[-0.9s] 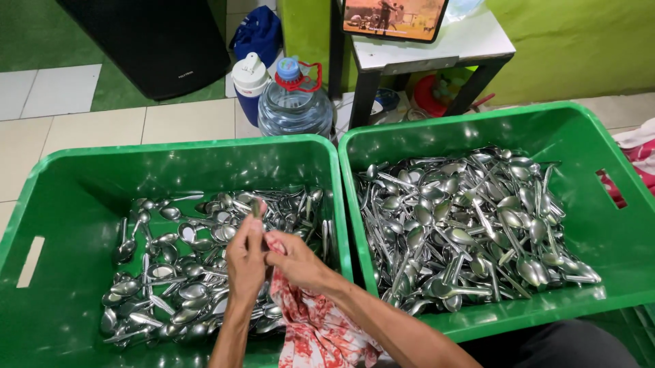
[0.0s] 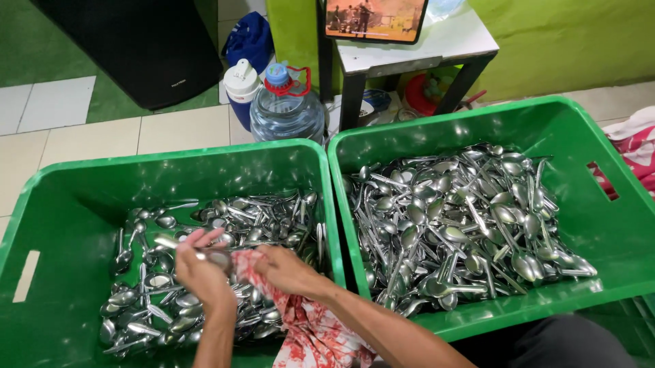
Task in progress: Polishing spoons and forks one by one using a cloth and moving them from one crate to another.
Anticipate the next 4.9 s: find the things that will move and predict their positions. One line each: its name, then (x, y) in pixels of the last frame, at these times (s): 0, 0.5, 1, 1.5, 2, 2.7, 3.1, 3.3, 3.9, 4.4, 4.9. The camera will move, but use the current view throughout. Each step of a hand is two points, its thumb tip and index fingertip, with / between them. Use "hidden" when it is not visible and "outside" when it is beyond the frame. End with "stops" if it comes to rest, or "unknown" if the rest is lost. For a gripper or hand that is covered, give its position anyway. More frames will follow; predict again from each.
red and white patterned cloth: (312, 325) (309, 309) (303, 302) (302, 302) (317, 293) (313, 303) (309, 299) (309, 301) (315, 303) (315, 309) (319, 307)
metal spoon: (194, 250) (462, 255) hidden hidden hidden hidden hidden hidden hidden hidden hidden
metal spoon: hidden hidden hidden hidden hidden hidden (178, 254) (187, 254) (261, 221) (261, 216) (267, 227)
left hand: (185, 249)/(204, 231) (256, 236)/(246, 217) (260, 236)/(268, 234) (258, 243)/(255, 246) (176, 231)/(178, 231) (219, 277)/(219, 272) (183, 261)/(178, 257) (171, 264)/(169, 249) (249, 244)/(265, 248) (251, 241)/(268, 255) (259, 250)/(272, 264)
right hand: (253, 261)/(242, 264) (263, 238)/(257, 243) (275, 208)/(268, 216) (265, 232)/(269, 230) (306, 201)/(293, 205) (282, 227)/(290, 212) (279, 224)/(286, 215) (270, 221)/(280, 211) (294, 214)/(292, 183) (276, 222)/(269, 203) (292, 208)/(285, 190)

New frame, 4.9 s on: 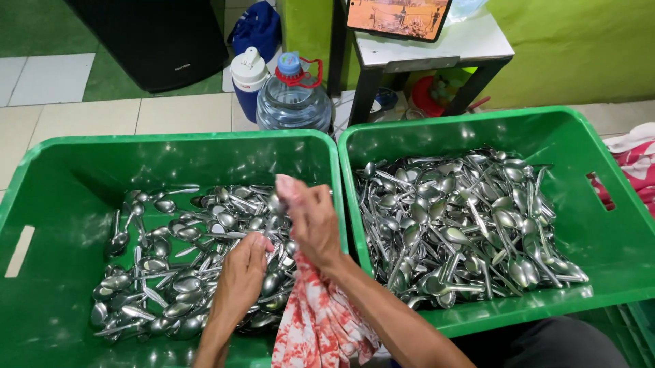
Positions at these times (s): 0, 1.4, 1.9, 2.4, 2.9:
red and white patterned cloth: (319, 302) (318, 304) (317, 316) (319, 295) (320, 290)
right hand: (298, 199)/(291, 181) (283, 211)/(276, 195) (275, 225)/(268, 206) (307, 194)/(301, 180) (308, 193)/(304, 179)

